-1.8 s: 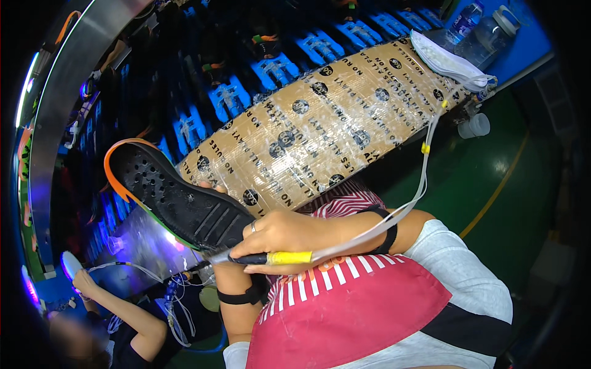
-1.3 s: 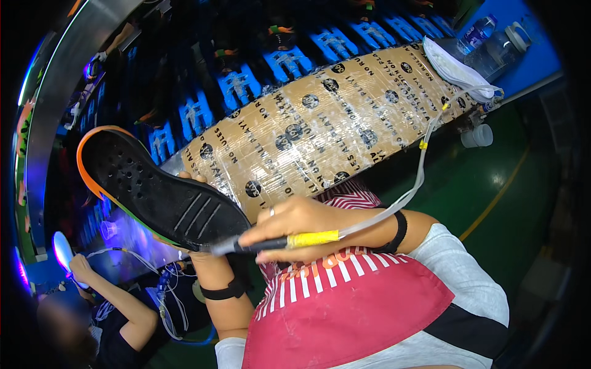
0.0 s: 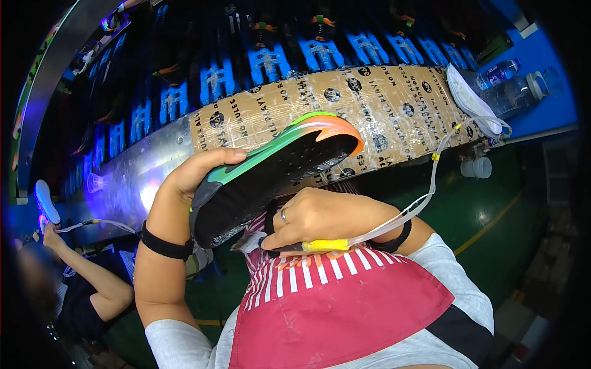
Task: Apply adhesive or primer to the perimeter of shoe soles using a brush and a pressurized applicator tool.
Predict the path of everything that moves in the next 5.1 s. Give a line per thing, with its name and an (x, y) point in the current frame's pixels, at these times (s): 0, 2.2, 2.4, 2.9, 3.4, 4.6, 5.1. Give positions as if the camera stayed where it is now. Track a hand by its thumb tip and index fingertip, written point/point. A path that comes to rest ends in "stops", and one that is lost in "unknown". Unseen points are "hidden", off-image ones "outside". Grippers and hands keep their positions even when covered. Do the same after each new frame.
glue brush with yellow-taped handle and tube: (292, 246) (358, 93) (359, 95) (360, 96) (363, 95) (356, 105) (351, 99)
black sole with orange and green trim: (270, 175) (234, 142) (225, 146) (173, 163) (169, 169) stops
left hand: (239, 150)/(257, 156) (194, 179)/(236, 157) (194, 186)/(227, 165) (165, 207)/(178, 187) (207, 238)/(219, 226) unknown
right hand: (297, 246)/(271, 244) (355, 92)/(353, 84) (362, 93)/(358, 88) (363, 95)/(358, 90) (369, 95)/(362, 89) (355, 104)/(352, 99) (349, 97)/(345, 91)

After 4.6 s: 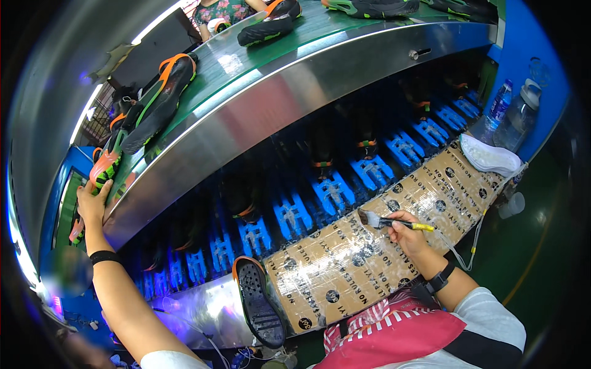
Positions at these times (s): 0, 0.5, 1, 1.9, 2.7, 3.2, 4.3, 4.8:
glue brush with yellow-taped handle and tube: (395, 222) (390, 220) (416, 202) (418, 198) (416, 200) stops
black sole with orange and green trim: (259, 302) (259, 302) (259, 302) (259, 302) (253, 300) (213, 313) hidden hidden
black sole with orange and green trim: (106, 166) (79, 195) (297, 303) (354, 267) stops
black sole with orange and green trim: (100, 170) (59, 192) (204, 280) (303, 277) (303, 277) (303, 277) (301, 279) (286, 302)
left hand: (108, 184)/(92, 178) (59, 220)/(62, 217) outside/(176, 355) (313, 337)/(297, 333) (274, 331)/(245, 330) outside/(173, 347) (291, 292)/(290, 297) (343, 298)/(328, 292)
right hand: (395, 223)/(391, 217) (388, 220)/(384, 214) (417, 198)/(410, 193) (422, 195)/(413, 190) (418, 198)/(412, 191) stops

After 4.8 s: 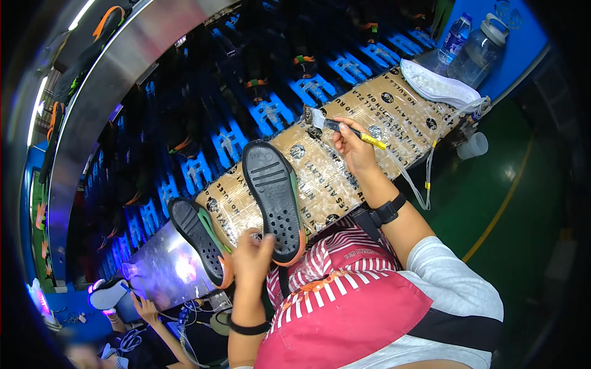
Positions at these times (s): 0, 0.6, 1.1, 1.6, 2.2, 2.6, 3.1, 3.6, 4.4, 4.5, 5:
glue brush with yellow-taped handle and tube: (344, 129) (341, 129) (339, 151) (247, 236) (244, 279) (250, 291) (252, 274) (248, 271) (255, 293) (255, 274) (268, 292)
black sole with orange and green trim: (274, 201) (265, 224) (241, 226) (244, 235) (231, 235) (216, 240) (190, 235) (190, 236) (177, 241) (171, 241) (155, 243)
left hand: (270, 239)/(256, 233) (241, 243)/(273, 228) (232, 247)/(267, 224) (238, 248)/(262, 226) (235, 253)/(258, 234) (222, 255)/(244, 235) (198, 258)/(215, 226) (201, 255)/(213, 230) (188, 251)/(201, 223) (184, 254)/(195, 222) (168, 272)/(183, 229)
right hand: (342, 126)/(335, 120) (338, 127)/(334, 121) (336, 153)/(327, 145) (245, 237)/(246, 225) (244, 274)/(238, 267) (245, 288)/(232, 278) (246, 278)/(233, 269) (240, 269)/(227, 254) (250, 301)/(236, 292) (249, 285)/(236, 273) (266, 304)/(249, 296)

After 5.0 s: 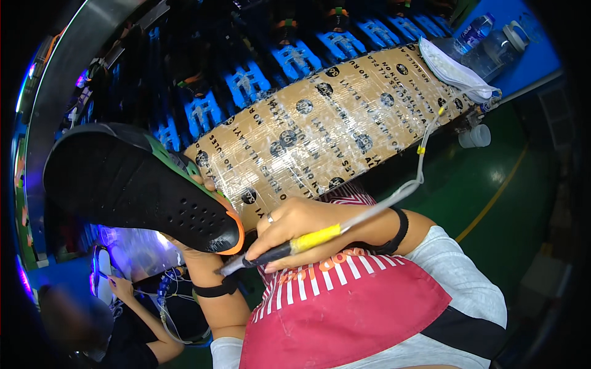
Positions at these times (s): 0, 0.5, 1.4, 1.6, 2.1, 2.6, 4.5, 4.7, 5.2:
glue brush with yellow-taped handle and tube: (276, 253) (276, 247) (286, 243) (276, 236) (299, 204) (320, 151) (235, 187) (225, 194) (226, 233)
black sole with orange and green trim: (143, 186) (183, 152) (253, 169) (257, 173) (223, 156) (247, 209) hidden hidden hidden
left hand: (154, 228)/(176, 176) (168, 212)/(195, 176) (214, 184)/(233, 177) (221, 182)/(238, 177) (202, 167)/(225, 161) (201, 222)/(239, 191) unknown
right hand: (273, 268)/(254, 257) (270, 258)/(250, 248) (282, 254)/(259, 249) (272, 242)/(253, 234) (295, 222)/(279, 210) (318, 160)/(305, 142) (229, 186)/(226, 164) (229, 191)/(222, 175) (224, 232)/(215, 218)

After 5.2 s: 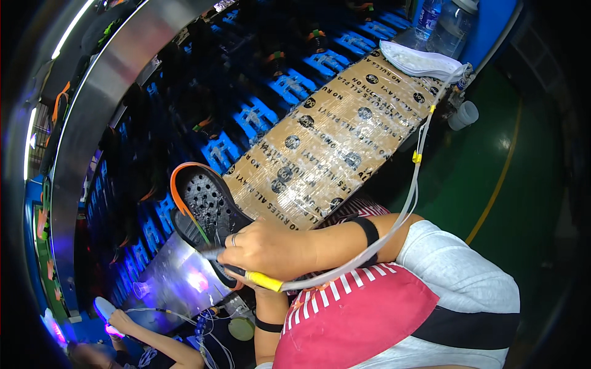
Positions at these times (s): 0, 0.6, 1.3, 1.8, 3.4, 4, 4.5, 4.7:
glue brush with yellow-taped handle and tube: (238, 269) (252, 268) (271, 283) (288, 282) (307, 279) (304, 187) (314, 127) (313, 121)
black sole with orange and green trim: hidden (196, 221) (177, 238) (167, 237) (264, 246) (256, 238) (247, 233) (242, 236)
right hand: (237, 269)/(227, 259) (248, 280)/(237, 265) (266, 297)/(249, 285) (290, 300)/(268, 293) (305, 278)/(288, 281) (291, 195)/(284, 182) (308, 128)/(303, 120) (312, 120)/(307, 115)

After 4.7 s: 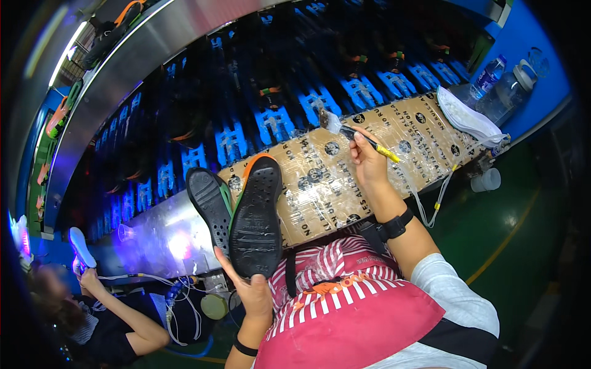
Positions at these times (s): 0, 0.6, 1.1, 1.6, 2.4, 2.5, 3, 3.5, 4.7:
glue brush with yellow-taped handle and tube: (358, 137) (360, 137) (360, 136) (359, 136) (357, 140) (357, 139) (354, 142) (315, 194) (260, 250)
black sole with orange and green trim: (256, 219) (234, 211) (163, 223) (185, 228) stops
black sole with orange and green trim: (211, 208) (211, 208) (211, 208) (212, 217) (211, 205) (217, 210) (238, 246) (246, 225) hidden
left hand: (253, 277)/(221, 245) (230, 255)/(197, 237) (163, 261)/(158, 254) (222, 271)/(220, 265) (224, 232)/(234, 222) (234, 239)/(241, 230) (230, 262)/(258, 247) (236, 238)/(270, 219) unknown
right hand: (358, 135)/(354, 128) (364, 136)/(358, 129) (364, 136)/(358, 129) (363, 135)/(357, 128) (360, 138)/(355, 131) (359, 138)/(355, 131) (355, 142)/(350, 135) (305, 201)/(295, 192) (256, 250)/(248, 234)

